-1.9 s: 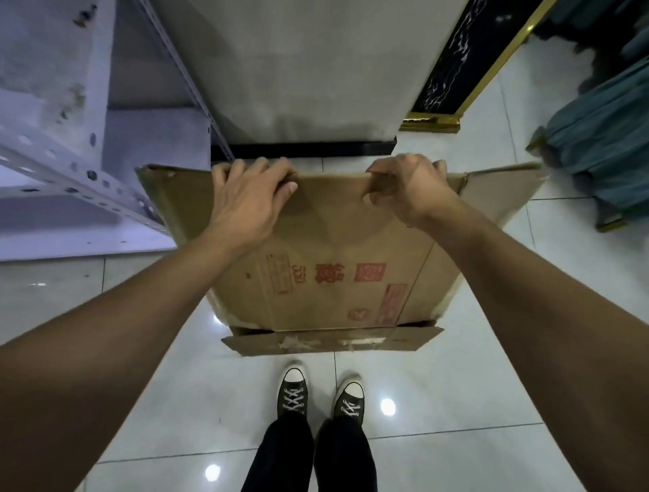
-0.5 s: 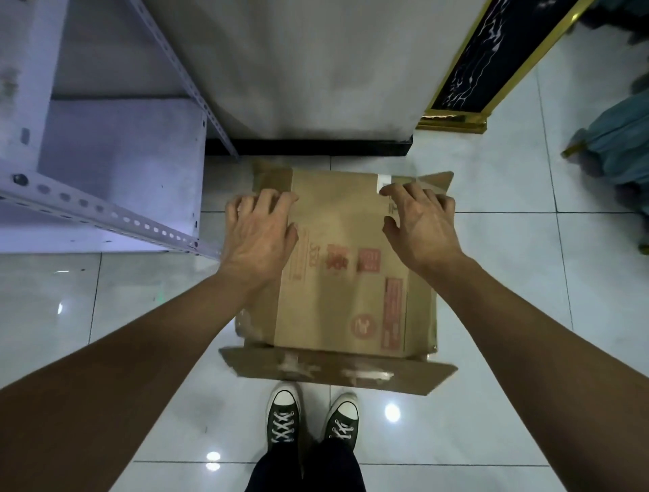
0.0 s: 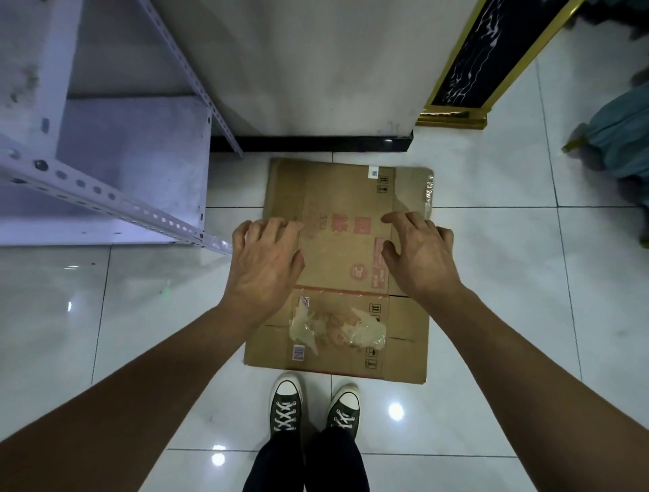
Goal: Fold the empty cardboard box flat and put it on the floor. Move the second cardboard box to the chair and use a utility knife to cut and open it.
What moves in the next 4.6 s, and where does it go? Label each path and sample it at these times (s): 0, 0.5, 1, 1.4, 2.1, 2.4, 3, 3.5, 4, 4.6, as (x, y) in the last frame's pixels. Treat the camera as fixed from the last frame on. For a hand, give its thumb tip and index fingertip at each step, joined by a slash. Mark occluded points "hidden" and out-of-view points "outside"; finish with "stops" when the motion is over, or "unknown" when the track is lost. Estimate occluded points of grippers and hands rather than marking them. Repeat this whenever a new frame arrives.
left hand: (296, 251)/(296, 227) (293, 310)/(308, 283) unknown
right hand: (390, 242)/(386, 218) (386, 267)/(377, 237) unknown

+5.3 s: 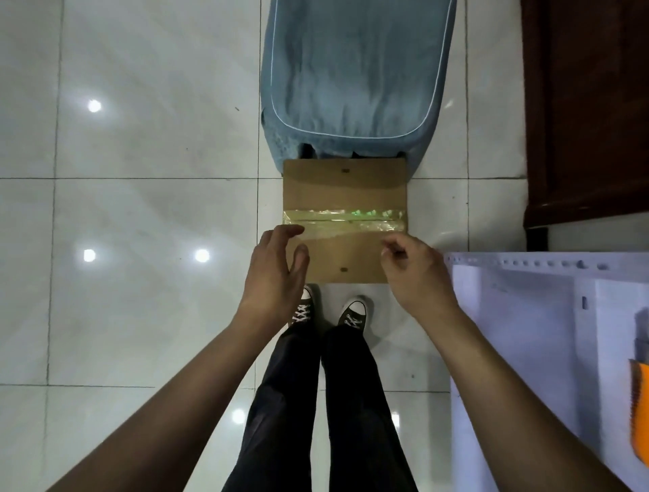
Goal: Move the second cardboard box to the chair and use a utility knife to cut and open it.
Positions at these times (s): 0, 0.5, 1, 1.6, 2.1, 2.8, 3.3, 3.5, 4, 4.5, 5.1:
cardboard box with yellow-green tape: (345, 220) (345, 220) (346, 221) (351, 231) (368, 231) (387, 135) (378, 36) (371, 13) outside outside outside
left hand: (300, 243)/(300, 227) (310, 232)/(299, 213) (320, 228)/(301, 207) (329, 237)/(305, 208) (342, 239)/(303, 190) (350, 66)/outside outside outside outside outside outside
right hand: (385, 250)/(379, 243) (369, 240)/(389, 214) (365, 232)/(395, 203) (371, 238)/(409, 208) (407, 230)/(460, 186) (502, 70)/outside outside outside outside outside outside

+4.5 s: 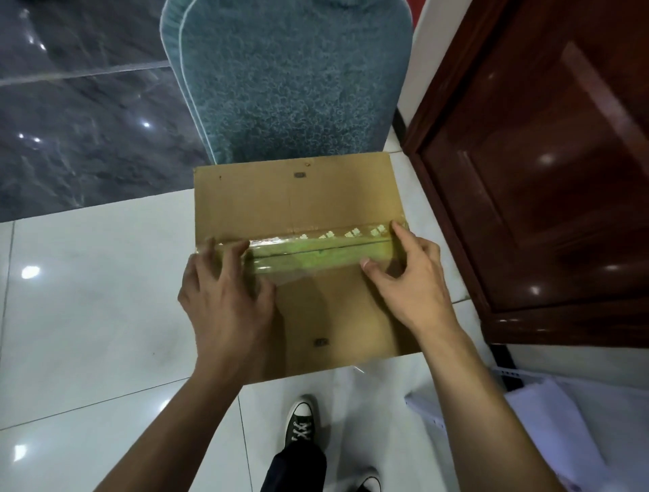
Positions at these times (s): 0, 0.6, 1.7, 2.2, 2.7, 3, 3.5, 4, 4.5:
orange utility knife: outside outside outside outside outside outside outside outside (441, 412)
left hand: (264, 277)/(247, 246) (395, 313)/(405, 296) outside outside outside outside outside outside outside/(371, 472)
right hand: (365, 259)/(397, 218) (445, 298)/(458, 274) outside outside outside outside outside outside (438, 449)/(449, 416)

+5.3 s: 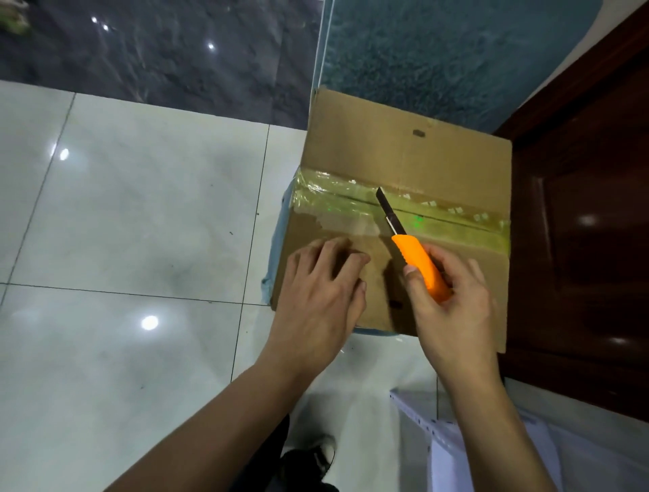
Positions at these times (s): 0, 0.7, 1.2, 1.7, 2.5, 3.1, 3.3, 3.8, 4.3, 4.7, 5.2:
orange utility knife: (412, 254) (356, 180) (347, 167) (380, 183) (511, 204) (606, 229) (603, 233) (598, 248) (605, 253) (601, 274) (575, 262)
left hand: (354, 279)/(356, 253) (358, 277)/(353, 226) (356, 275)/(350, 224) (355, 274)/(351, 225) (355, 276)/(350, 226) (381, 273)/(356, 229) (464, 272)/(461, 228) (483, 274)/(489, 228) stops
right hand: (412, 265)/(420, 240) (362, 178)/(347, 173) (356, 160)/(337, 155) (386, 180)/(367, 172) (515, 212)/(504, 203) (603, 232)/(591, 224) (596, 232)/(582, 227) (596, 248)/(582, 240) (605, 250)/(586, 247) (609, 274)/(584, 284) (583, 262)/(556, 280)

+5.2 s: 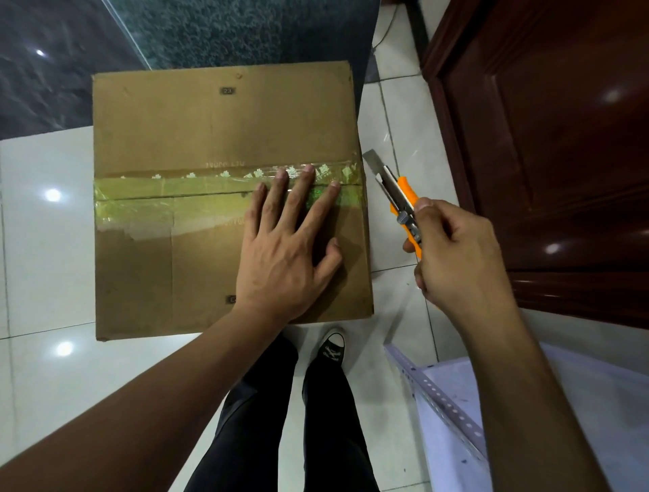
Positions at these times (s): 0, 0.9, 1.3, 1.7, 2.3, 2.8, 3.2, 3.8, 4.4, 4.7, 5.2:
orange utility knife: (404, 204) (397, 220) (400, 239) (399, 252) (402, 275) (405, 333) (420, 406) outside outside outside outside
left hand: (333, 236)/(326, 180) (334, 237)/(327, 182) (334, 237)/(327, 181) (332, 237)/(327, 182) (330, 271)/(329, 221) (335, 354)/(347, 306) (357, 429)/(369, 381) outside outside outside outside
right hand: (421, 199)/(400, 227) (412, 218)/(396, 241) (416, 239)/(400, 264) (417, 253)/(398, 275) (401, 289)/(409, 279) (399, 350)/(424, 330) (414, 432)/(439, 410) outside outside outside outside

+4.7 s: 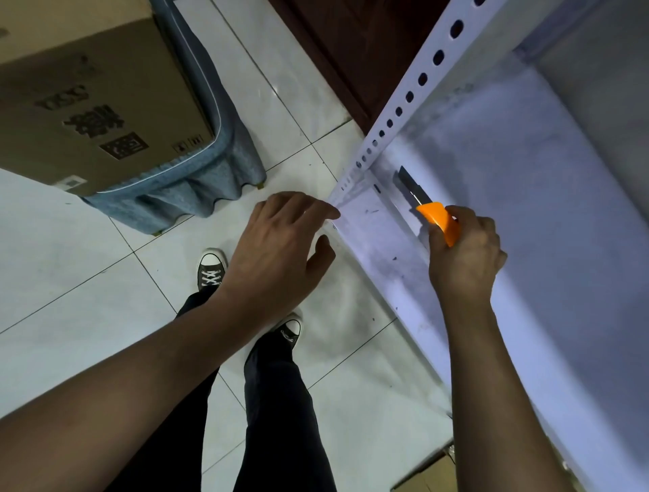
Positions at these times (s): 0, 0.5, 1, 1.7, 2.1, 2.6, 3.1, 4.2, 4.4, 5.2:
cardboard box with yellow-green tape: (93, 89) (93, 89) (93, 89) (93, 89) (93, 89) (93, 89) (93, 89) (149, 78) (147, 78) (112, 36)
left hand: (320, 238)/(330, 214) (298, 235)/(309, 212) (298, 232)/(309, 207) (229, 189)/(235, 166) (78, 139)/(89, 121) outside outside outside outside outside
right hand: (436, 225)/(451, 210) (435, 222)/(450, 209) (437, 221)/(449, 203) (293, 184)/(298, 161) (143, 116)/(140, 84) outside outside outside outside outside

